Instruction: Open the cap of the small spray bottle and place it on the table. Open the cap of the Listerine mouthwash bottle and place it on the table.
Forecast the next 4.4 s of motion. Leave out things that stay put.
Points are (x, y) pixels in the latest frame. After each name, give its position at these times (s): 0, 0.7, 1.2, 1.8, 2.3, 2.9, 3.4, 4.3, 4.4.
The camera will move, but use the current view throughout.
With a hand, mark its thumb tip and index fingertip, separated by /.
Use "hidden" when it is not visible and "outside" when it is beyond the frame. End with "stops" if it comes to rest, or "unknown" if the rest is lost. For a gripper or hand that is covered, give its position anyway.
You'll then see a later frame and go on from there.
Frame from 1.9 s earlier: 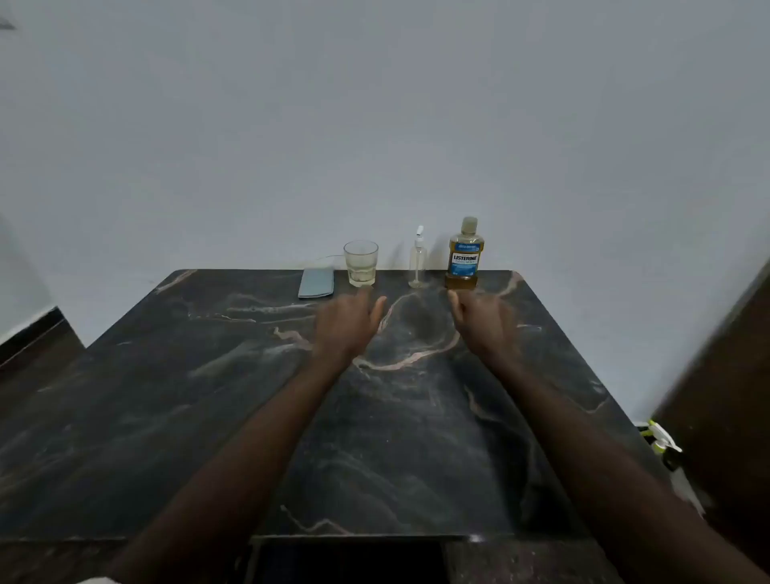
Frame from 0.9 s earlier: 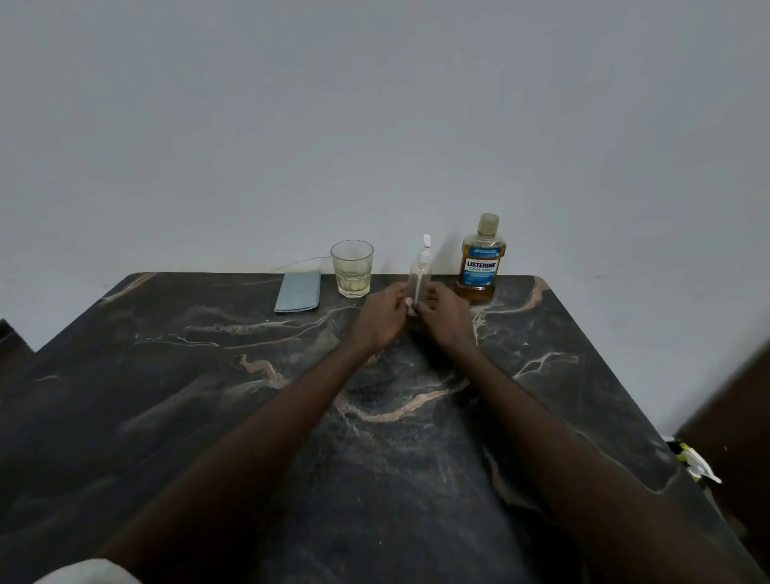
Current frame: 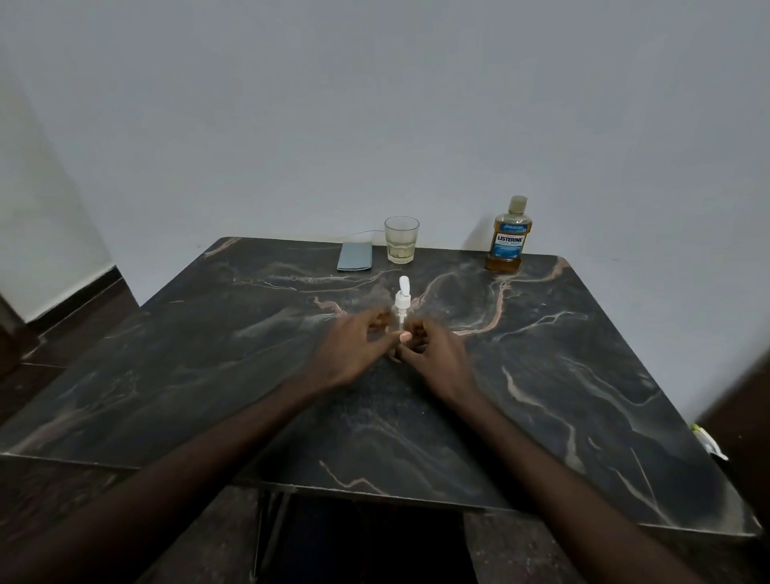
white pump cap with tube: (403, 295) (403, 296) (401, 295) (337, 185) (369, 324) stops
Listerine mouthwash bottle: (509, 240) (509, 240) (509, 240) (509, 240) (509, 240) (509, 240) (509, 240) (512, 258) (512, 270)
translucent mouthwash cap: (517, 205) (517, 205) (517, 205) (517, 205) (517, 205) (517, 205) (517, 205) (522, 221) (522, 231)
left hand: (405, 331)/(395, 307) (416, 309)/(401, 297) (410, 307)/(404, 287) (343, 182)/(341, 192) (377, 324)/(354, 333) (426, 213)/(424, 213) (526, 286)/(498, 255) (503, 287)/(497, 270) (501, 302)/(496, 280)
right hand: (394, 346)/(403, 332) (390, 352)/(404, 335) (389, 352)/(403, 336) (388, 352)/(403, 339) (389, 353)/(403, 334) (469, 316)/(493, 293) (534, 297)/(545, 292) (522, 283)/(522, 266) (526, 299)/(525, 275)

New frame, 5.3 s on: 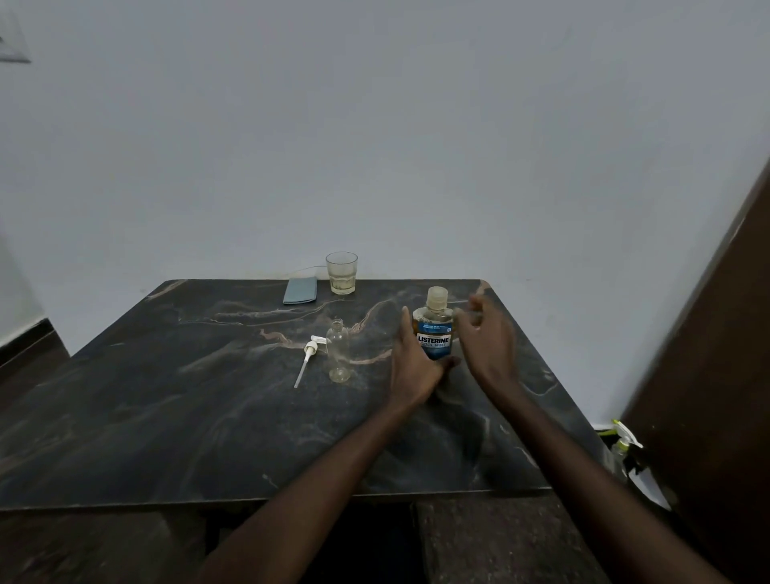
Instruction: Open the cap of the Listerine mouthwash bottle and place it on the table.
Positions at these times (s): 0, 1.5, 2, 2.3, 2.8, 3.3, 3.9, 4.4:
translucent mouthwash cap: (437, 297) (437, 294) hidden hidden hidden (440, 298) (441, 292) (470, 257)
left hand: (459, 359)/(403, 308) (468, 337)/(426, 310) (463, 339)/(428, 316) (458, 342)/(427, 319) (466, 337)/(426, 314) stops
right hand: (460, 311)/(471, 300) (424, 294)/(435, 292) (426, 282)/(444, 284) (444, 291)/(445, 296) (426, 280)/(436, 284) (421, 293)/(448, 279) (437, 294)/(436, 287) (479, 268)/(459, 248)

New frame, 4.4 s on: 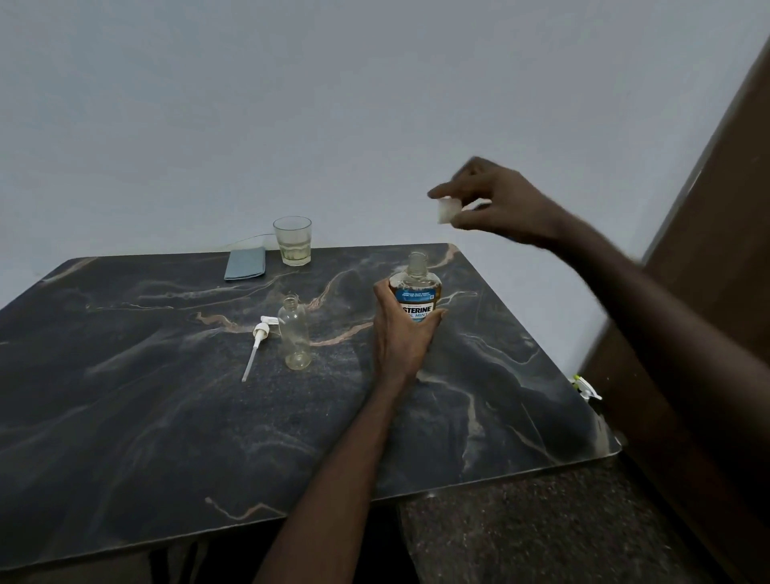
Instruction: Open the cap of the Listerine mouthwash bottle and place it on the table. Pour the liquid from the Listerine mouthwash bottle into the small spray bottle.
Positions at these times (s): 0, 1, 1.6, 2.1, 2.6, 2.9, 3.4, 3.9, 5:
small clear bottle: (295, 334) (295, 334) (295, 334) (295, 334) (303, 316) (299, 303) (305, 296) (309, 306) (316, 311)
Listerine mouthwash bottle: (415, 305) (415, 304) (414, 297) (412, 307) (387, 301) (356, 289) (354, 282) (356, 280) (357, 277)
translucent mouthwash cap: (449, 211) (469, 327) stops
left hand: (447, 307)/(397, 280) (452, 308)/(393, 278) (427, 282)/(383, 262) (321, 306)/(270, 275) (324, 317)/(299, 296) (312, 306)/(297, 282) (325, 298)/(307, 271) (319, 297)/(303, 282) (321, 302)/(307, 279)
right hand: (458, 225)/(434, 200) (463, 332)/(473, 303) (463, 325)/(464, 287) (405, 318)/(432, 261) (379, 307)/(397, 259) (348, 297)/(367, 252) (353, 294)/(358, 253) (363, 293)/(355, 253) (371, 288)/(351, 254)

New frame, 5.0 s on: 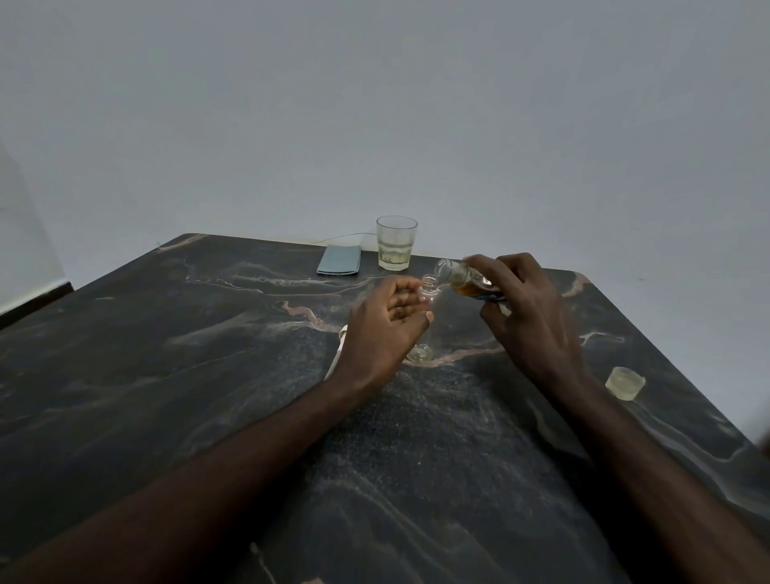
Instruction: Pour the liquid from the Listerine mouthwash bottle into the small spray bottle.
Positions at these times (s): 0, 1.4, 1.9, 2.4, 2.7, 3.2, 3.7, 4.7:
right hand: (491, 305)/(475, 257) (509, 293)/(484, 253) stops

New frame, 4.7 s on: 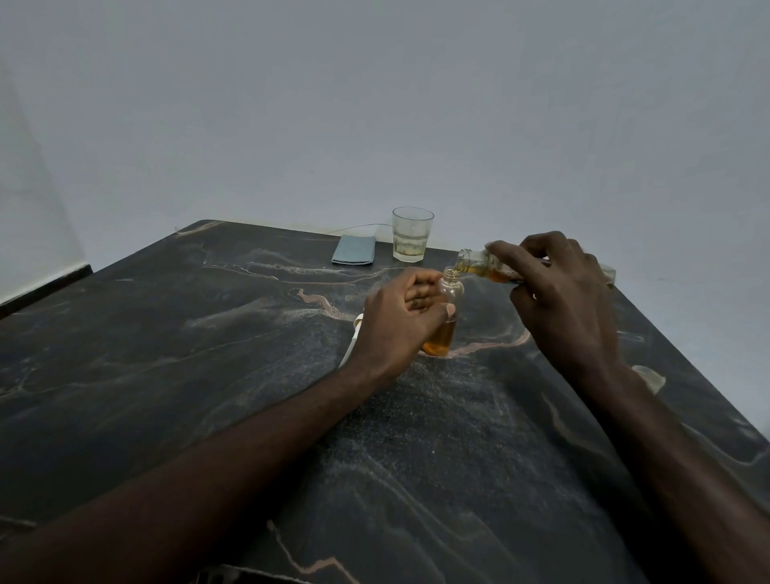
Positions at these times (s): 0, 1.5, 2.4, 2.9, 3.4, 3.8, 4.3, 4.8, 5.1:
Listerine mouthwash bottle: (515, 269) (516, 269) (515, 267) (515, 268) (515, 268) (513, 268) (533, 279) (552, 291) (550, 298)
left hand: (448, 306)/(437, 275) (447, 307)/(436, 273) (446, 307)/(436, 274) (447, 306)/(436, 273) (446, 306)/(437, 274) (447, 306)/(438, 274) (448, 306)/(439, 274) (445, 306)/(436, 271) (427, 308)/(431, 272)
right hand: (533, 286)/(503, 246) (533, 286)/(505, 244) (532, 285)/(505, 244) (534, 286)/(504, 244) (532, 286)/(504, 244) (529, 287)/(503, 244) (520, 287)/(549, 234) (546, 288)/(582, 243) (546, 297)/(576, 251)

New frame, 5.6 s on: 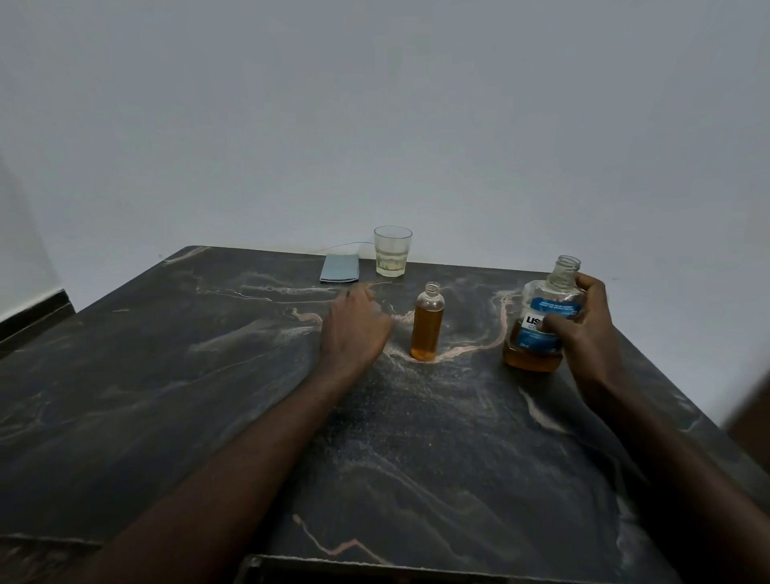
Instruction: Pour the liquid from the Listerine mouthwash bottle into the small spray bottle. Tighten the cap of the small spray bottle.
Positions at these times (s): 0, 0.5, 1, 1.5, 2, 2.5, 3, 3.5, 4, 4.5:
white pump cap with tube: (360, 322) (365, 307) (371, 294) (369, 255) (378, 205) (416, 201) (424, 217) (439, 277) stops
left hand: (376, 309)/(373, 299) (377, 327)/(371, 330) (371, 297)/(368, 282) (365, 255)/(348, 240) (373, 207)/(345, 196) (408, 208)/(382, 191) (420, 224)/(396, 206) (435, 281)/(421, 253) (436, 282)/(417, 256) (430, 279)/(402, 243)
right hand: (545, 323)/(565, 279) (557, 329)/(583, 269) (515, 299)/(523, 266) (417, 321)/(432, 290) stops

